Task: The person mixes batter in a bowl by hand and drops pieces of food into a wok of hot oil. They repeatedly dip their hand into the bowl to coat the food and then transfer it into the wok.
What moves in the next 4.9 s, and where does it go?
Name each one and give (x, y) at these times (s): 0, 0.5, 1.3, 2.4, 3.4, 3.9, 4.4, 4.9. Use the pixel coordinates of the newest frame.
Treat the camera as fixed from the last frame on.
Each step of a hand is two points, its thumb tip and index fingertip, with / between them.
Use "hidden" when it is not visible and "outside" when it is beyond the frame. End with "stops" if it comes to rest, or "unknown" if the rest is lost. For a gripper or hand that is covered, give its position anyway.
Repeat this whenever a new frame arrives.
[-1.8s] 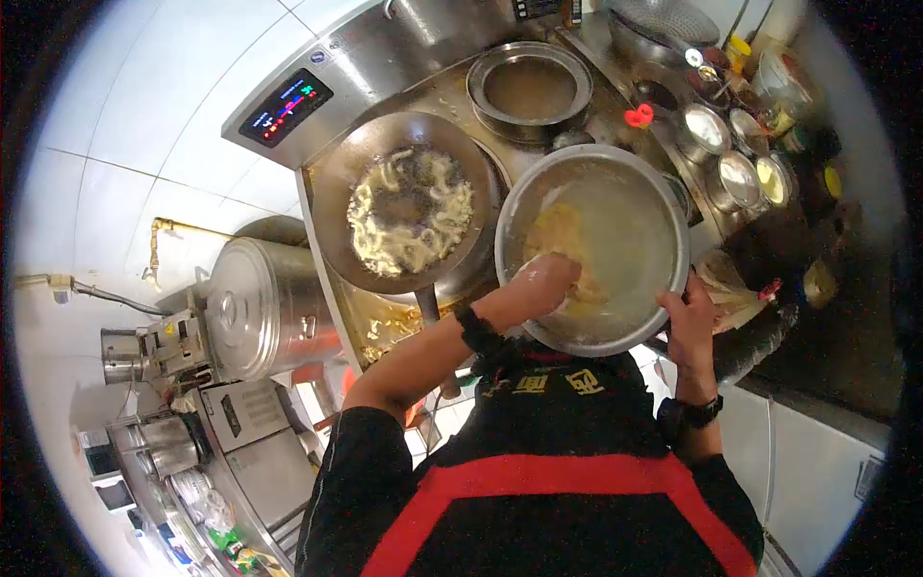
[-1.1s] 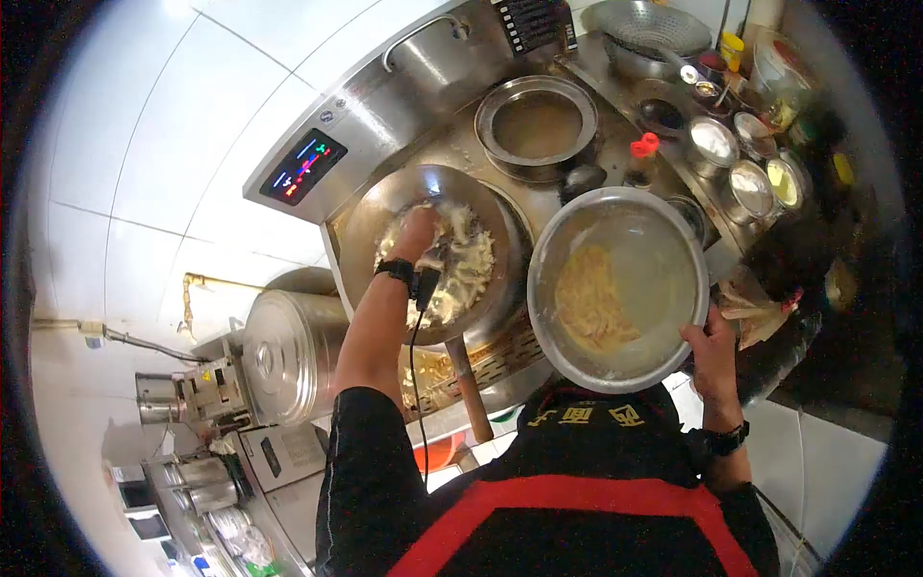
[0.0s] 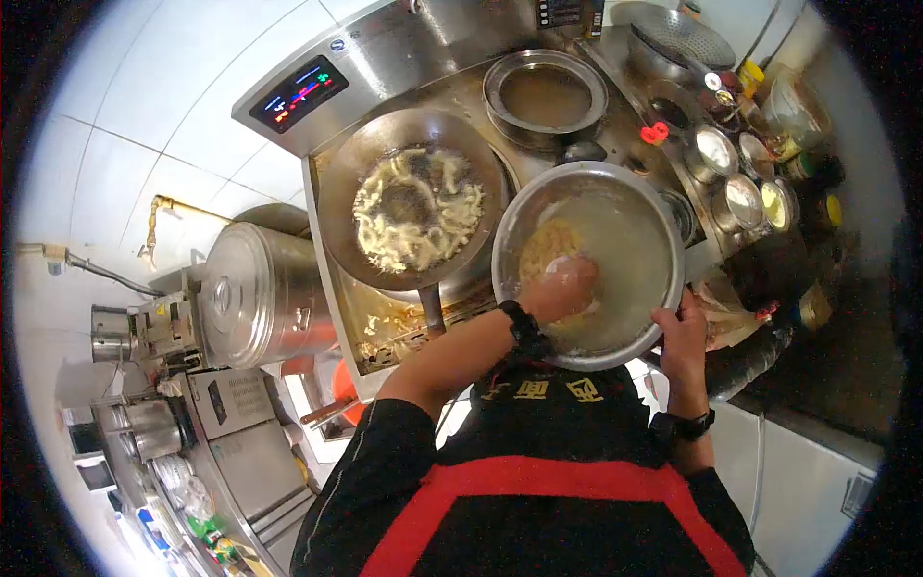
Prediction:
left hand: (596, 293)/(593, 282) (502, 219)/(497, 209) (409, 175)/(409, 175) (522, 254)/(520, 248) (412, 200)/(411, 196) (550, 324)/(549, 315) (538, 277)/(527, 263) (396, 266)/(399, 257)

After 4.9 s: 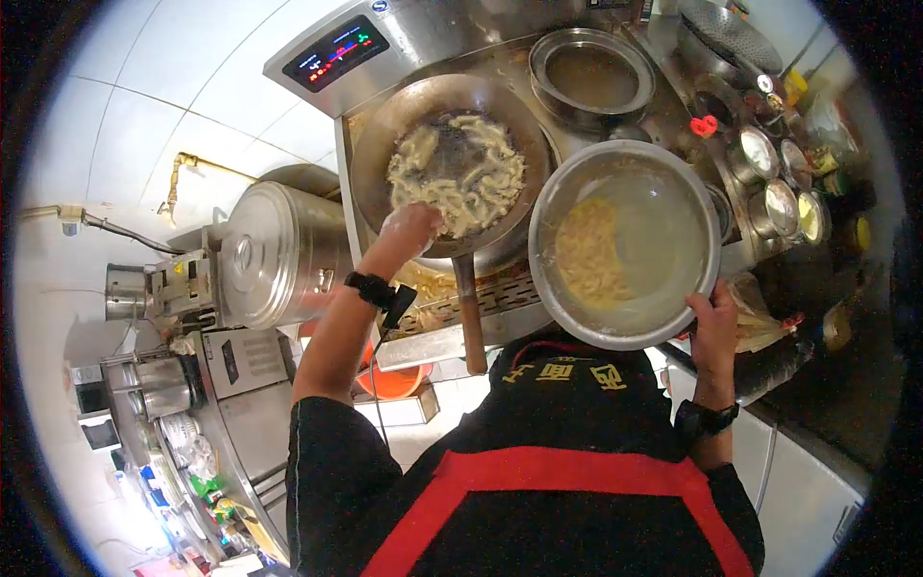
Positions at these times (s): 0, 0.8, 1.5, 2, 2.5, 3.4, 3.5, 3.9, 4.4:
large steel mixing bowl: (625, 245) (621, 242) (623, 252) (626, 247) (638, 240) (620, 233) (622, 229) (632, 224) (649, 228)
left hand: (431, 232)/(434, 223) (455, 216)/(452, 217) (582, 290)/(583, 284) (473, 163)/(471, 155) (434, 107)/(436, 97) (598, 254)/(593, 248) (602, 251)/(595, 243) (506, 126)/(500, 127) (452, 113)/(458, 108)
right hand: (691, 298)/(694, 271) (695, 296)/(696, 271) (690, 302)/(690, 278) (693, 300)/(700, 265) (699, 301)/(708, 267) (686, 285)/(689, 259) (689, 283)/(695, 255) (698, 280)/(703, 252) (706, 293)/(715, 267)

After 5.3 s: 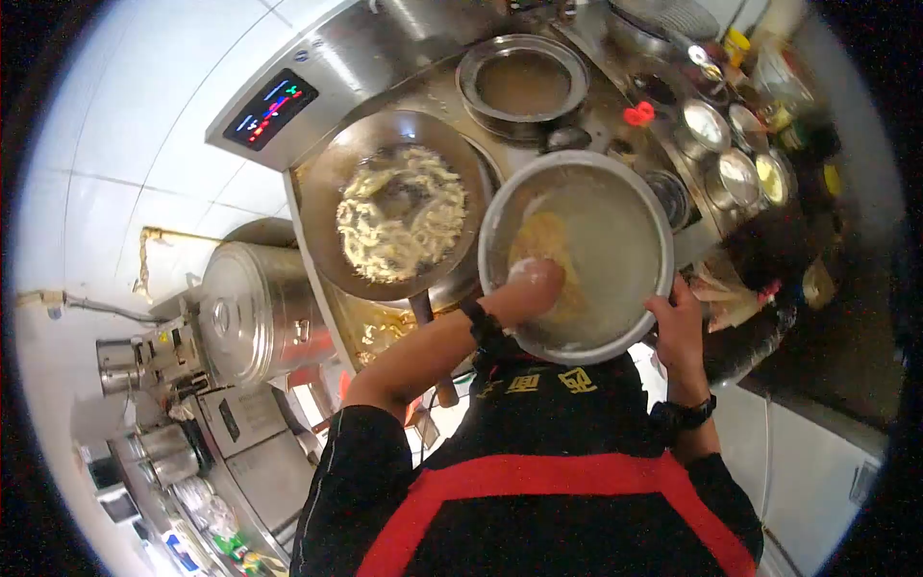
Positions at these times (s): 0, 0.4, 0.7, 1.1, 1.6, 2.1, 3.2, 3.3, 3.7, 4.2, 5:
left hand: (545, 294)/(544, 285) (550, 275)/(548, 267) (491, 216)/(481, 212) (515, 256)/(518, 249) (520, 251)/(523, 244) (512, 249)/(513, 242) (375, 204)/(376, 206) (369, 202)/(369, 201) (515, 289)/(517, 280) (543, 300)/(554, 283) (515, 236)/(515, 223)
right hand: (649, 300)/(648, 277) (652, 299)/(653, 271) (655, 297)/(657, 269) (650, 295)/(651, 264) (649, 294)/(651, 263) (651, 294)/(649, 266) (662, 303)/(662, 271) (662, 302)/(663, 270) (646, 300)/(646, 271) (650, 308)/(650, 275) (643, 287)/(643, 257)

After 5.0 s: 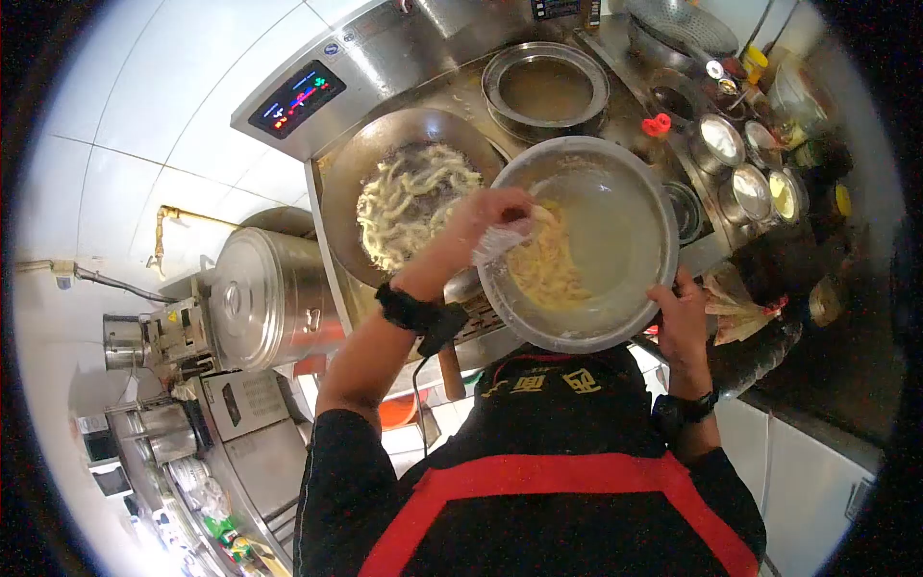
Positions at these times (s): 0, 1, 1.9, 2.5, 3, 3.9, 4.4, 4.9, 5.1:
large steel mixing bowl: (578, 244) (605, 256) (588, 279) (584, 277) (582, 281) (568, 287) stops
handful of battered strips: hidden hidden hidden hidden hidden hidden (480, 233) (364, 165) (372, 169)
left hand: (533, 232)/(534, 221) (394, 206)/(406, 201) (543, 315)/(551, 308) (512, 238)/(516, 226) (398, 192)/(397, 186) (549, 320)/(550, 315) (465, 239)/(467, 227) (361, 163)/(369, 157) (362, 163)/(370, 158)
right hand: (653, 291)/(654, 262) (675, 306)/(675, 278) (654, 318)/(655, 294) (650, 317)/(650, 292) (648, 325)/(649, 302) (633, 330)/(636, 302) (632, 330)/(638, 298) (628, 333)/(637, 301) (629, 336)/(637, 305)

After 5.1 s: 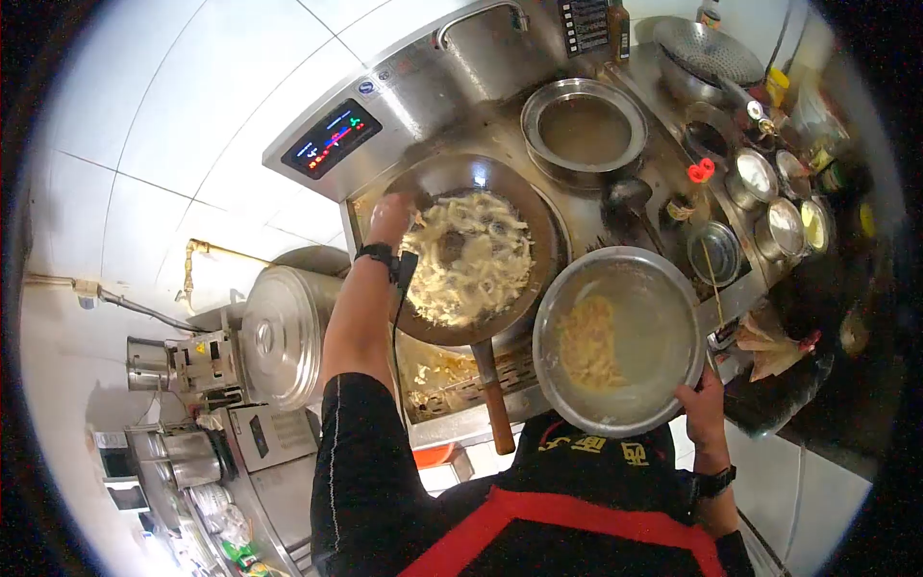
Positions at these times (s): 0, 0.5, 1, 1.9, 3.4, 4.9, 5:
handful of battered strips: (414, 216) (448, 191) hidden hidden hidden hidden hidden
handful of battered strips: hidden hidden hidden (606, 329) (418, 203) hidden hidden
left hand: (404, 210)/(412, 204) (440, 185)/(447, 174) (548, 284)/(554, 274) (604, 340)/(603, 328) (399, 200)/(408, 191) (427, 176)/(432, 173) (472, 190)/(478, 187)
right hand: (677, 389)/(684, 357) (677, 388)/(682, 361) (674, 386)/(685, 355) (669, 391)/(668, 371) stops

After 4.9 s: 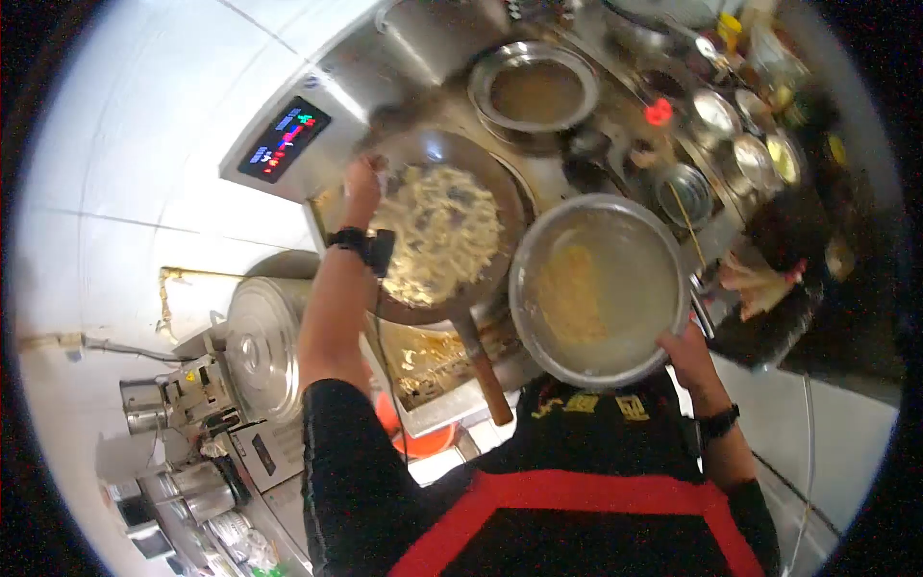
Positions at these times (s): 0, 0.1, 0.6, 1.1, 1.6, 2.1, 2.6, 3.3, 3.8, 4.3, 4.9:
handful of battered strips: hidden hidden hidden (536, 263) (451, 283) (445, 227) (446, 204) hidden hidden hidden hidden
left hand: (381, 159)/(386, 155) (426, 163)/(433, 160) (572, 320)/(576, 312) (535, 280)/(529, 264) (445, 285)/(450, 273) (436, 230)/(446, 217) (438, 210)/(443, 198) (405, 246)/(406, 236) (577, 324)/(577, 317) (584, 311)/(587, 302) (445, 211)/(455, 204)

